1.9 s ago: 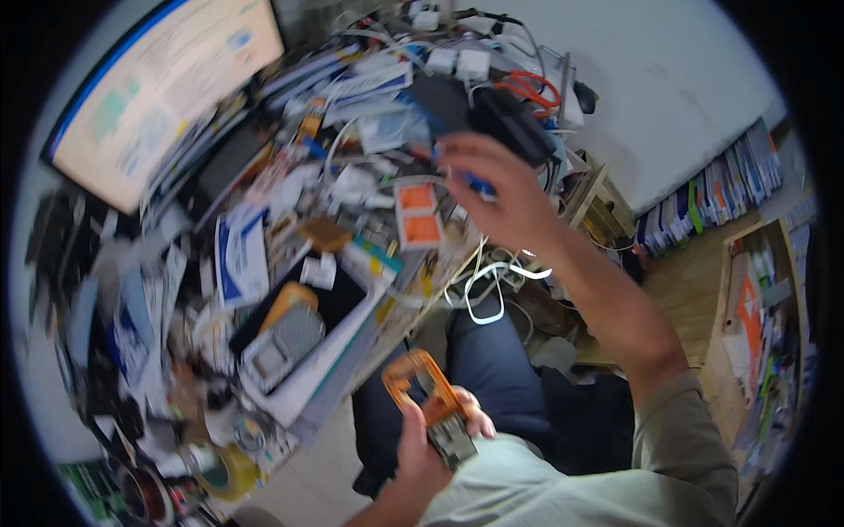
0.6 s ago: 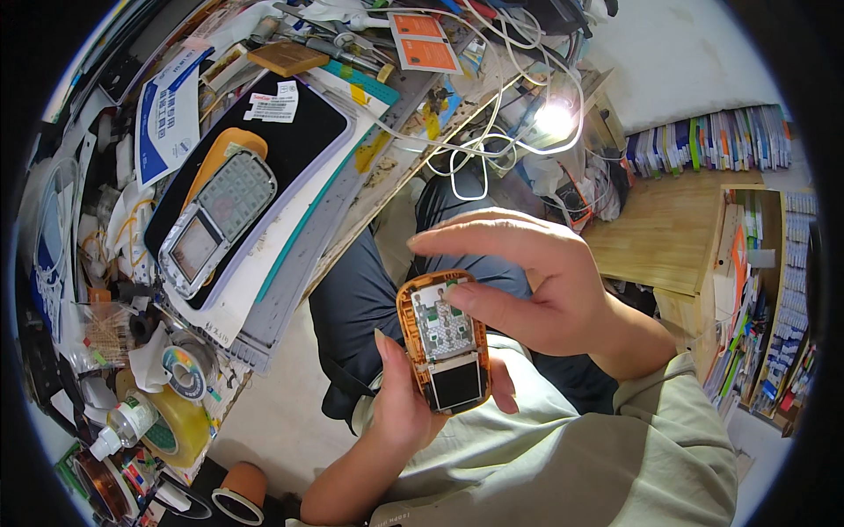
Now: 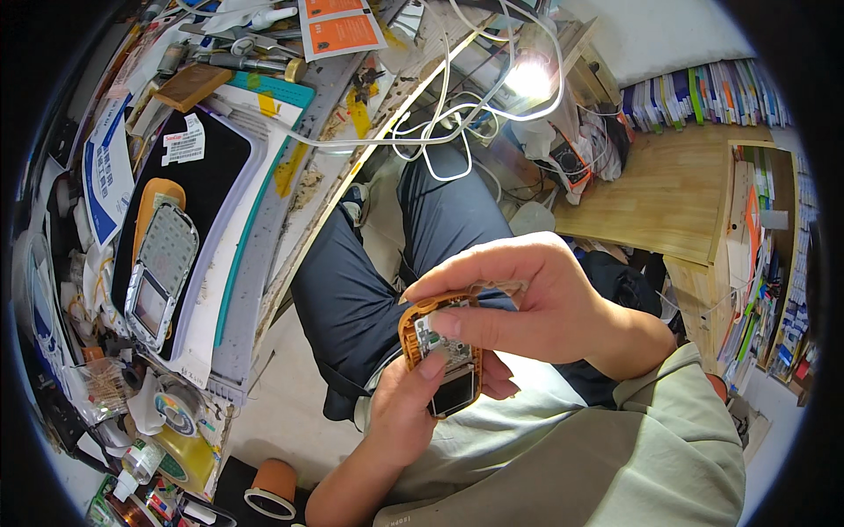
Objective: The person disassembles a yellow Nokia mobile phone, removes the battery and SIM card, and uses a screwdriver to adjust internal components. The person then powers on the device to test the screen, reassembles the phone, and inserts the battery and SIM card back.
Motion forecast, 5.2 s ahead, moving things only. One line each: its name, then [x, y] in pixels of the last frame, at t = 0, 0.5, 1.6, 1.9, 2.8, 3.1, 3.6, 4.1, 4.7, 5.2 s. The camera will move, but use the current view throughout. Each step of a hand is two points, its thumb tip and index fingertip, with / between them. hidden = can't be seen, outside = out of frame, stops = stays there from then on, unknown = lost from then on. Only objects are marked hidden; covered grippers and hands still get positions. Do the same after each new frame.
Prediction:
orange phone body with screen and circuit board: [442, 356] [445, 356] [284, 408] [284, 405] [277, 391] [309, 390] [314, 405] [299, 394] [308, 399] [308, 384]
metal tweezers: hidden hidden outside [202, 4] [548, 342] [579, 368] [577, 387] [559, 387] [410, 320] [409, 326]
left hand: [429, 349]/[487, 332] [454, 359]/[477, 343] [315, 395]/[299, 336] [306, 391]/[289, 334] [317, 391]/[287, 300] [347, 397]/[311, 300] [350, 414]/[317, 324] [312, 398]/[309, 326] [341, 406]/[327, 324] [340, 392]/[333, 299]
right hand: [443, 324]/[416, 297] [452, 335]/[422, 308] [305, 18]/[316, 11] outside [492, 386]/[474, 328] [472, 381]/[468, 353] [460, 400]/[455, 376] [485, 422]/[471, 374] [393, 395]/[364, 353] [389, 391]/[367, 332]

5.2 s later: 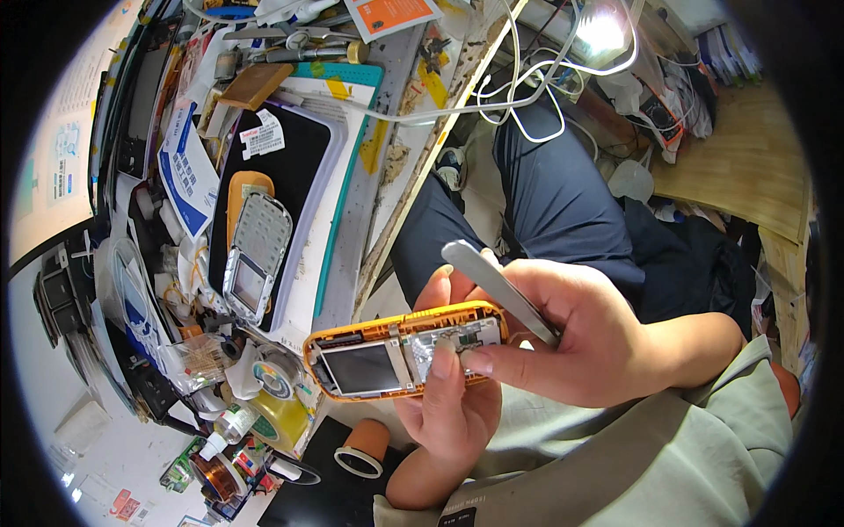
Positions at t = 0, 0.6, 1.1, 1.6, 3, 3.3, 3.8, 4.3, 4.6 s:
orange phone body with screen and circuit board: [402, 352] [409, 352] [383, 379] [322, 341] [325, 361] [331, 350] [376, 317] [409, 305] [412, 313]
metal tweezers: [504, 295] [502, 262] [491, 316] [421, 409] [272, 11] stops
yellow-brown phone battery: [255, 84] [255, 84] [255, 84] [255, 84] [214, 75] [217, 98] [366, 412] [426, 384] [433, 364]
left hand: [432, 360]/[429, 268] [406, 389]/[427, 268] [403, 397]/[402, 292] [358, 395]/[338, 309] [301, 422]/[371, 308] [295, 415]/[382, 296] [327, 396]/[395, 283] [342, 390]/[407, 265] [344, 394]/[415, 258]
right hand: [481, 360]/[462, 301] [481, 351]/[454, 315] [470, 403]/[445, 364] [415, 375]/[369, 347] [257, 48]/[232, 43] [259, 30]/[238, 65] [430, 368]/[338, 347] [470, 327]/[387, 325] [497, 314]/[430, 324]

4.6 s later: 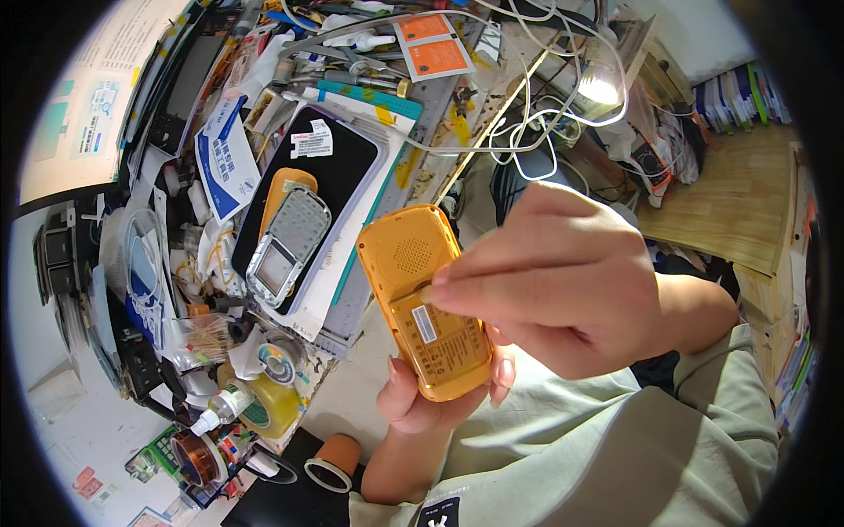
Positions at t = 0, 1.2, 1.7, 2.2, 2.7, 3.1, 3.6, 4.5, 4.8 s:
orange phone body with screen and circuit board: [425, 302] [423, 295] [433, 287] [472, 269] [490, 280] [491, 281] stops
yellow-brown phone battery: [443, 337] [440, 328] [446, 320] hidden hidden hidden hidden hidden hidden
left hand: [361, 364]/[429, 260] [368, 363]/[443, 255] [366, 357]/[463, 253] [496, 317]/[449, 265] [492, 331]/[461, 278] [497, 335]/[483, 294] stops
right hand: [495, 300]/[451, 295] [565, 313]/[536, 294] [565, 305]/[543, 286] [503, 320]/[487, 261] [533, 322]/[498, 259] stops

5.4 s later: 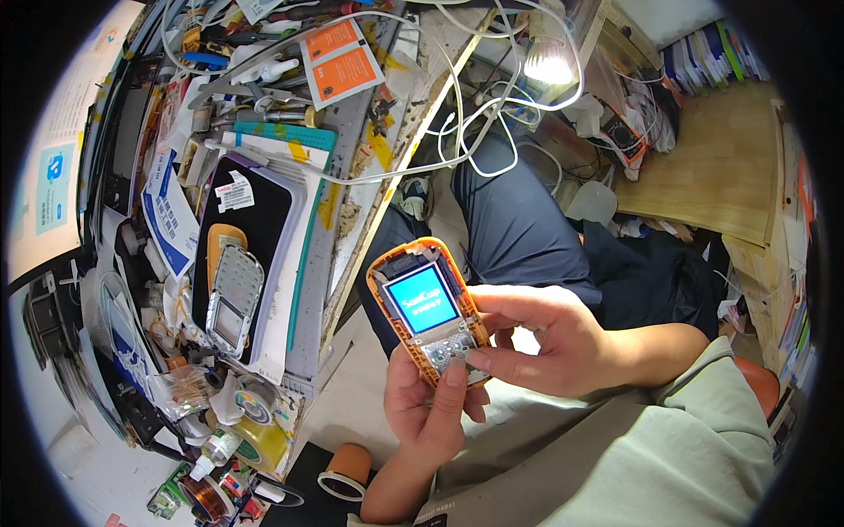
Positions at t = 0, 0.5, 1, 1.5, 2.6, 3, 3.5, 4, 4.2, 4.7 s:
left hand: [450, 365]/[438, 324] [458, 371]/[445, 333] [458, 369]/[446, 338] [459, 370]/[449, 339] unknown

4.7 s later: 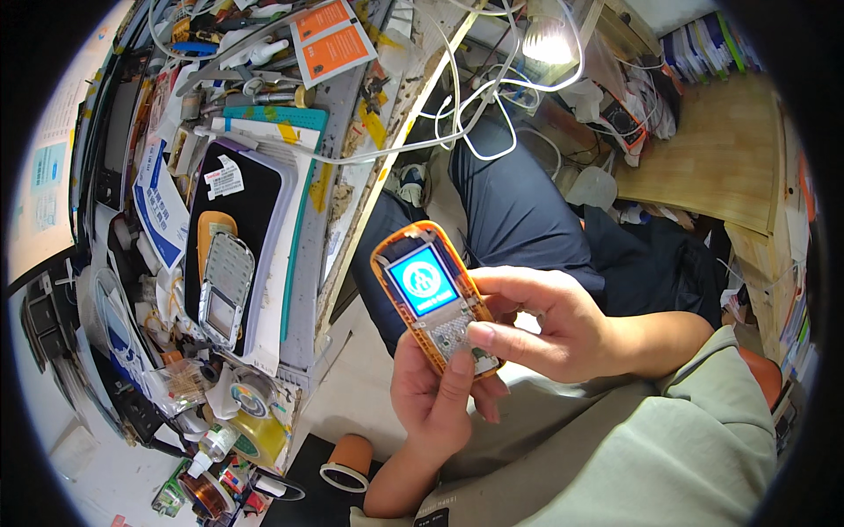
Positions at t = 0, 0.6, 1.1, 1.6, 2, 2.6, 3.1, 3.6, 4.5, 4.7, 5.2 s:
orange phone body with screen and circuit board: [437, 303] [411, 289] [403, 286] [405, 289] [407, 287] [408, 293] [408, 298] [410, 299] [418, 300] stops
left hand: [455, 349]/[451, 314] [433, 340]/[420, 297] [440, 382]/[396, 292] [446, 374]/[395, 293] [448, 372]/[404, 294] [447, 377]/[404, 300] [447, 378]/[405, 306] [453, 378]/[407, 303] [458, 383]/[412, 305] [459, 380]/[416, 305] [461, 374]/[416, 305]
right hand: [484, 336]/[450, 288] [477, 354]/[465, 339] [473, 345]/[461, 329] [474, 350]/[466, 338] [478, 351]/[459, 331] [480, 356]/[464, 336] [479, 358]/[462, 336] [479, 356]/[466, 336] [484, 359]/[470, 336] stops

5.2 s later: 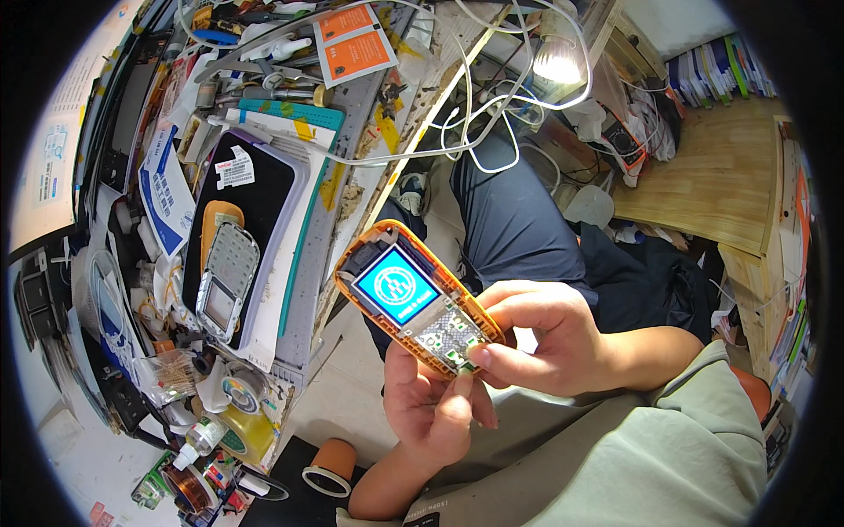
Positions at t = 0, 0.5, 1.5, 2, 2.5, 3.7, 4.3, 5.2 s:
orange phone body with screen and circuit board: [419, 300] [419, 299] [429, 303] stops
left hand: [456, 379]/[415, 308] [458, 378]/[414, 305] [466, 368]/[439, 310] [470, 370]/[446, 318] stops
right hand: [480, 359]/[471, 341] [479, 357]/[471, 342] [474, 335]/[444, 284] [477, 344]/[450, 302] [478, 340]/[446, 290] [482, 339]/[453, 290] [475, 340]/[447, 290] [474, 342]/[447, 294]

